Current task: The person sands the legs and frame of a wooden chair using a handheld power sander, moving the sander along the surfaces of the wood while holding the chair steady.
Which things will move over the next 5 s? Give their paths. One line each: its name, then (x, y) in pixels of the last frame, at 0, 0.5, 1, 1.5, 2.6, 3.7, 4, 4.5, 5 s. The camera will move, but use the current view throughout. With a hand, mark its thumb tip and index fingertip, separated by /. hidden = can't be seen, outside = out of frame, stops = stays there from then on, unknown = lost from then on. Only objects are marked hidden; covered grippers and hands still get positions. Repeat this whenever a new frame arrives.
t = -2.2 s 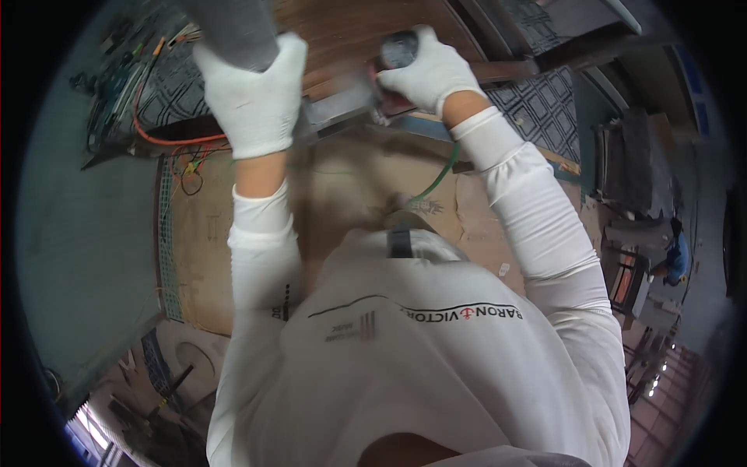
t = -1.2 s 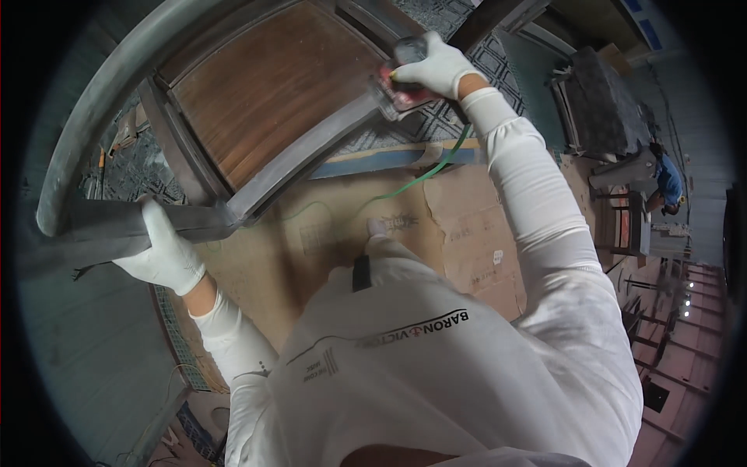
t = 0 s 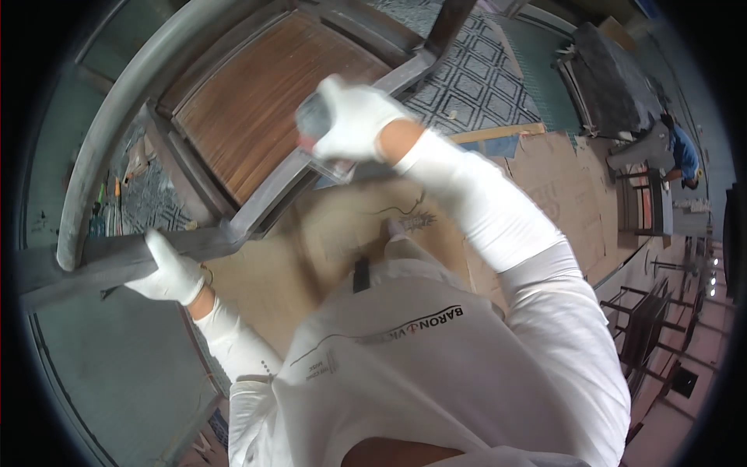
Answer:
red and gray power sander: (320, 137) (415, 71) (462, 179) (460, 269) (507, 244) (559, 140) (559, 131) (565, 137) (573, 143)
wooden chair: (263, 117) (285, 100) (285, 88) (323, 88) (424, 79) stops
left hand: (146, 225)/(125, 239) (170, 232)/(136, 271) (403, 104)/(382, 88) (423, 136)/(426, 118) (470, 216)/(508, 177) (536, 138)/(544, 112) (547, 143)/(554, 101) (548, 152)/(545, 110) (539, 134)/(554, 122)
right hand: (332, 139)/(344, 96) (408, 73)/(434, 43) (467, 186)/(485, 163) (463, 274)/(485, 271) (488, 260)/(527, 252) (524, 157)/(550, 117) (531, 152)/(559, 110) (530, 157)/(560, 120) (539, 163)/(570, 125)

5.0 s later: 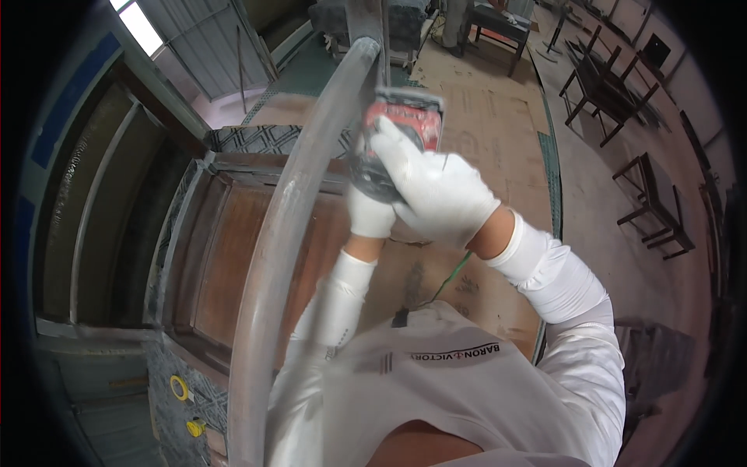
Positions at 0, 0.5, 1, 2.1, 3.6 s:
red and gray power sander: (397, 140) (390, 156) (382, 163) (375, 138) (411, 188)
left hand: (380, 153)/(376, 129) (380, 167)/(360, 146) (342, 176)/(363, 169) (326, 161)/(352, 148) (374, 203)/(381, 191)
right hand: (401, 184)/(378, 135) (401, 197)/(376, 158) (387, 201)/(362, 175) (377, 187)/(342, 156) (405, 229)/(386, 197)

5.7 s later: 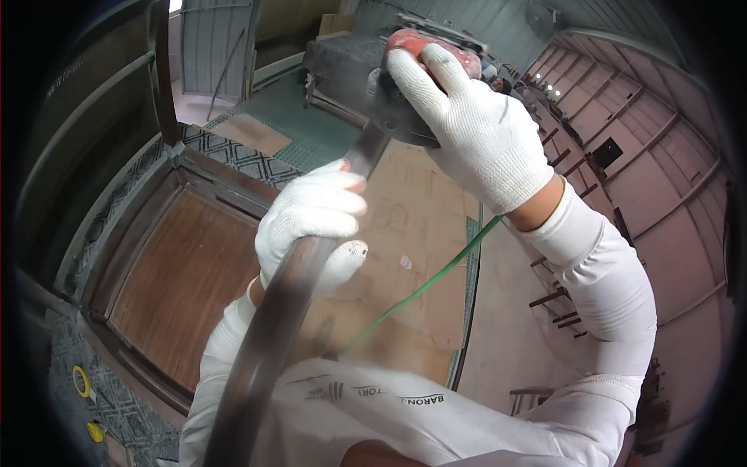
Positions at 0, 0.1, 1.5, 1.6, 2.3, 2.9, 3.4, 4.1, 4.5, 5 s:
red and gray power sander: (420, 82) (420, 72) (423, 58) (423, 54) (552, 121) (438, 125) (435, 80) (432, 101) (382, 164) (388, 159)
left hand: (360, 231)/(349, 220) (356, 234)/(348, 235) (351, 230)/(345, 233) (350, 230)/(344, 234) (355, 240)/(345, 241) (394, 135)/(395, 123) (308, 132)/(278, 144) (329, 129)/(283, 153) (321, 121)/(279, 173) (318, 123)/(279, 176)
right hand: (438, 111)/(407, 51) (436, 103)/(408, 34) (441, 93)/(417, 33) (443, 83)/(423, 20) (537, 139)/(600, 142) (455, 140)/(465, 128) (435, 95)/(471, 70) (429, 114)/(462, 89) (377, 188)/(416, 151) (382, 182)/(419, 145)

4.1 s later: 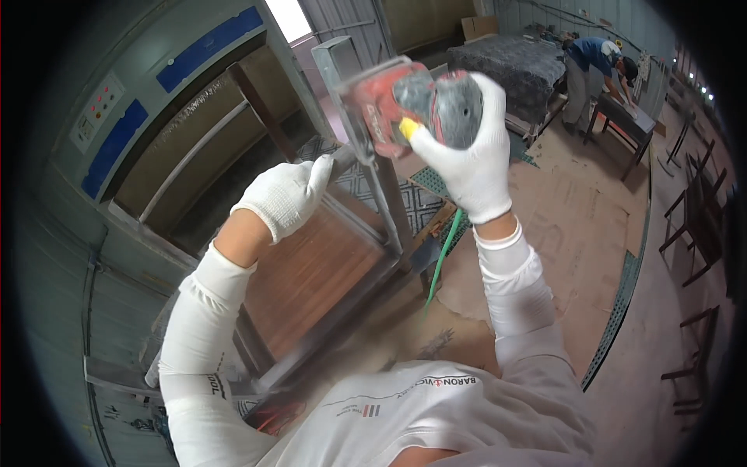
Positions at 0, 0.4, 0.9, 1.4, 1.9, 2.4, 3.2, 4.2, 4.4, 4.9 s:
red and gray power sander: (409, 111) (410, 187) (410, 182) (403, 187) (404, 208) (403, 208) (411, 261) (420, 275) (419, 270) (411, 234)
left hand: (329, 163)/(313, 184) (322, 158)/(303, 201) (317, 161)/(300, 204) (308, 153)/(291, 207) (307, 150)/(293, 206) (299, 153)/(289, 201) (296, 151)/(281, 200) (291, 146)/(285, 187) (285, 149)/(279, 188) (289, 151)/(279, 191)
right hand: (409, 129)/(460, 79) (409, 213)/(453, 169) (408, 207)/(453, 161) (401, 207)/(447, 165) (402, 231)/(450, 194) (398, 231)/(445, 194) (408, 273)/(443, 254) (422, 278)/(445, 272) (419, 276)/(445, 266) (406, 245)/(445, 221)

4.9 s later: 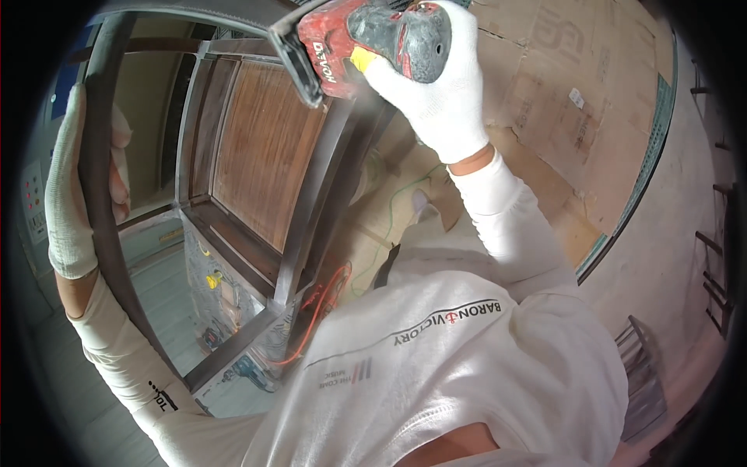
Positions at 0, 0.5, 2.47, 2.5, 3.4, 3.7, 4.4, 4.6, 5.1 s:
red and gray power sander: (364, 47) (438, 108) (416, 111) (414, 104) (416, 115) (403, 106) (374, 166) (390, 145) (376, 167)
left hand: (79, 97)/(117, 133) (120, 83)/(106, 58) (78, 148)/(117, 172) (78, 150)/(115, 172) (51, 154)/(75, 147) (41, 155)/(59, 151) unknown
right hand: (362, 66)/(421, 10) (439, 108)/(466, 98) (420, 114)/(444, 103) (421, 108)/(445, 98) (449, 118)/(432, 119) (434, 104)/(421, 91) (388, 181)/(391, 141) (401, 162)/(418, 124) (397, 180)/(394, 143)

